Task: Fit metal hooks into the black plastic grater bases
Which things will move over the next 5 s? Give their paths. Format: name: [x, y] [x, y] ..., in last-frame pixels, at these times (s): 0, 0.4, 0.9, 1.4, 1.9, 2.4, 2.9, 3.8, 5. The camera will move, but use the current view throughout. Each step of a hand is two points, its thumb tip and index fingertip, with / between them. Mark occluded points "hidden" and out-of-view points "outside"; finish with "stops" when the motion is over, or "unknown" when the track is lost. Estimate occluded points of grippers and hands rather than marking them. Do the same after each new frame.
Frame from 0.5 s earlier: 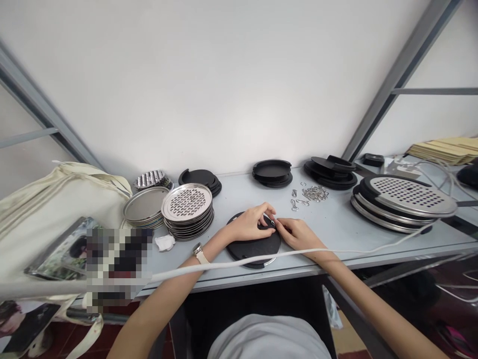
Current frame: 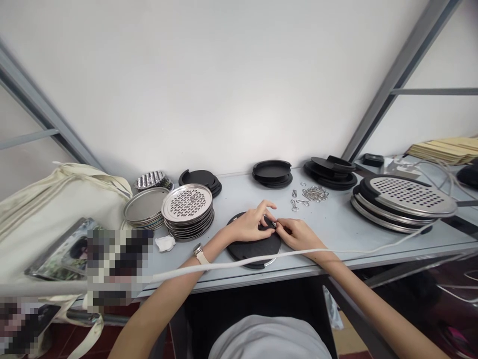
left hand: [274, 233]/[278, 211] [273, 232]/[278, 210] [274, 233]/[276, 211] [268, 229]/[274, 209] [274, 236]/[278, 211] [272, 235]/[278, 213] [272, 235]/[279, 214] [271, 231]/[278, 214] [270, 231]/[265, 228]

